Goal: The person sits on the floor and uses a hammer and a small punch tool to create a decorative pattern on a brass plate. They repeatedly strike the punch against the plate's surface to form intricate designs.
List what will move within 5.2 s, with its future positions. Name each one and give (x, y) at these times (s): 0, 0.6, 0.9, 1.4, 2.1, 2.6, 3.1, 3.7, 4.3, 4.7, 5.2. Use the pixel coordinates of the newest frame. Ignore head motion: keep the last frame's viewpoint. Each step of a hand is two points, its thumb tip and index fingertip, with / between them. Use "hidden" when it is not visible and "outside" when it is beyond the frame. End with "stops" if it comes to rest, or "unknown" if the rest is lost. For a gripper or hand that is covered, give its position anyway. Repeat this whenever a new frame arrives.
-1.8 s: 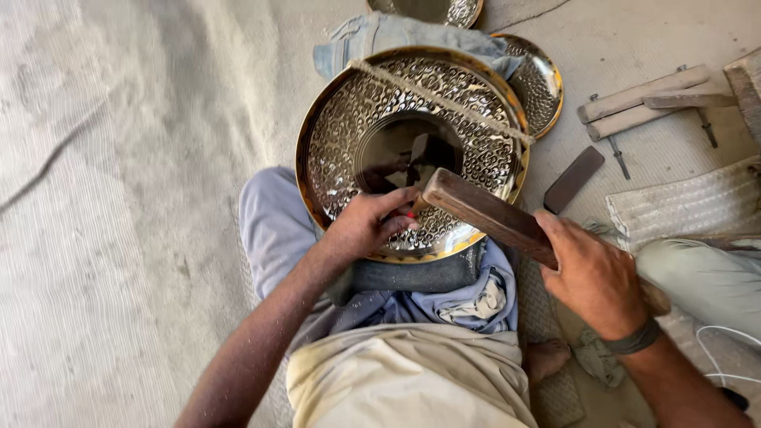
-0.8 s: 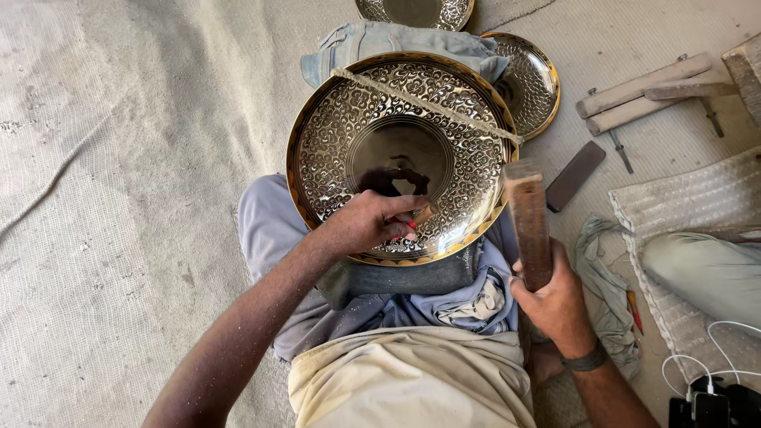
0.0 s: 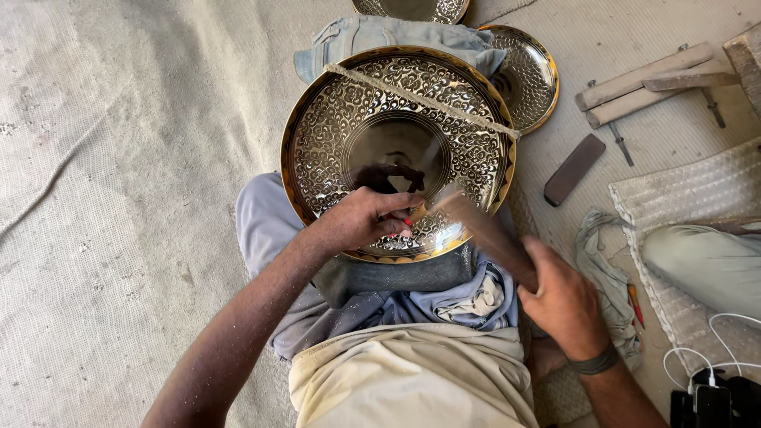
wooden mallet stick: (509, 253) (507, 256) (461, 301) (477, 246) (494, 225) (498, 236) (496, 221) (506, 243) (487, 136) stops
small punch tool with red band: (414, 216) (420, 218) (420, 235) (390, 207) (392, 212) (393, 209) (402, 202) (270, 184) (308, 193) (278, 132) (296, 105)
large engraved brass plate: (398, 155) (398, 155) (398, 155) (398, 155) (398, 155) (398, 155) (398, 155) (398, 155) (398, 155) (398, 155) (389, 172)
left hand: (404, 230)/(424, 199) (409, 237)/(430, 207) (415, 235)/(437, 212) (399, 223)/(388, 198) (399, 222)/(386, 195) (400, 226)/(391, 200) (406, 221)/(403, 190) (278, 196)/(266, 178) (307, 209)/(302, 192) (282, 139)/(287, 126) (305, 115)/(304, 100)
right hand: (518, 277)/(537, 233) (519, 280)/(544, 243) (513, 312)/(525, 275) (521, 259)/(528, 202) (538, 239)/(520, 178) (536, 247)/(533, 186) (536, 237)/(546, 179) (544, 294)/(554, 264) (525, 319)/(539, 306) (546, 248)/(554, 229) (470, 160)/(486, 129)

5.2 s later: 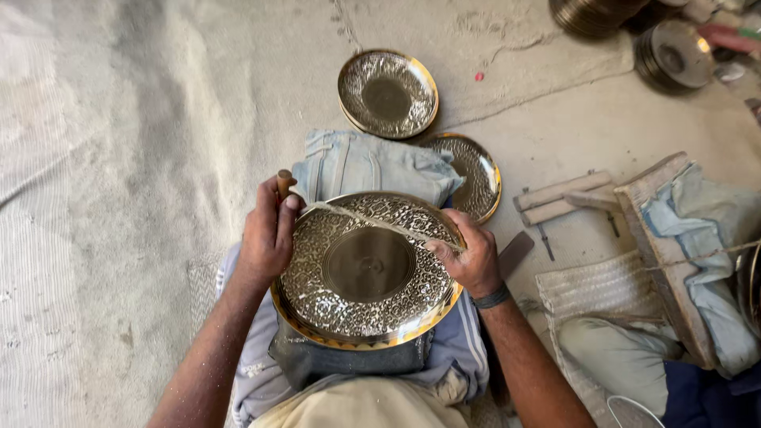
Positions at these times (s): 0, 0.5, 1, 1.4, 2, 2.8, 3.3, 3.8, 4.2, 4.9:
wooden mallet stick: (496, 374) (496, 374) (496, 374) (477, 326) (520, 294) (527, 259) (514, 271) (504, 289) (492, 313) (520, 299)
small punch tool with red band: (284, 185) (265, 236) (297, 199) (377, 300) (391, 291) (395, 292) (395, 292) (396, 296) (395, 305) (396, 303)
large engraved brass plate: (369, 269) (370, 271) (362, 255) stops
left hand: (293, 197)/(291, 179) (291, 235)/(280, 239) (298, 218)/(299, 197) (388, 317)/(375, 288) (400, 309)/(388, 278) (402, 313)/(394, 282) (401, 313)/(394, 283) (399, 316)/(397, 288) (396, 318)/(396, 288) (395, 324)/(396, 295)
right hand: (432, 242)/(445, 213) (456, 248)/(454, 245) (478, 253)/(494, 225) (471, 345)/(490, 328) (512, 320)/(530, 282) (504, 300)/(512, 264) (499, 308)/(508, 278) (495, 316)/(506, 288) (498, 331)/(500, 297) (496, 334)/(506, 309)

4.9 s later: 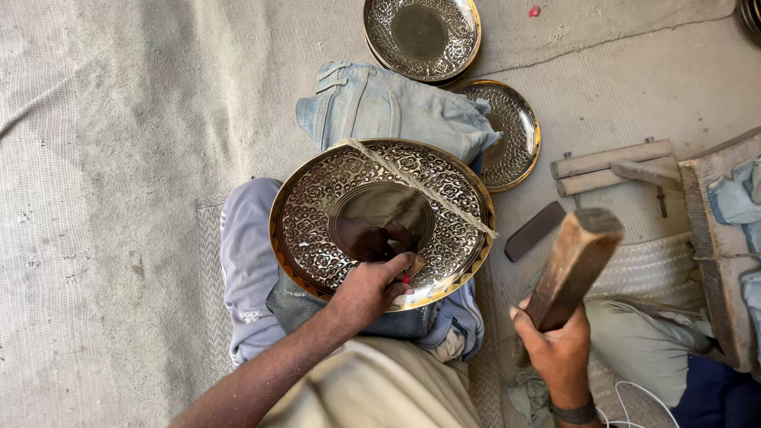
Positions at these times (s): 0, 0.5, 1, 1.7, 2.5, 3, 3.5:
wooden mallet stick: (559, 291) (523, 306) (507, 313) (510, 302) (542, 303) (532, 309) (518, 313)
right hand: (515, 313)/(531, 289) (506, 321)/(527, 297) (493, 327)/(516, 302) (499, 315)/(523, 283) (504, 319)/(521, 294) (498, 327)/(517, 300) (490, 332)/(511, 306)

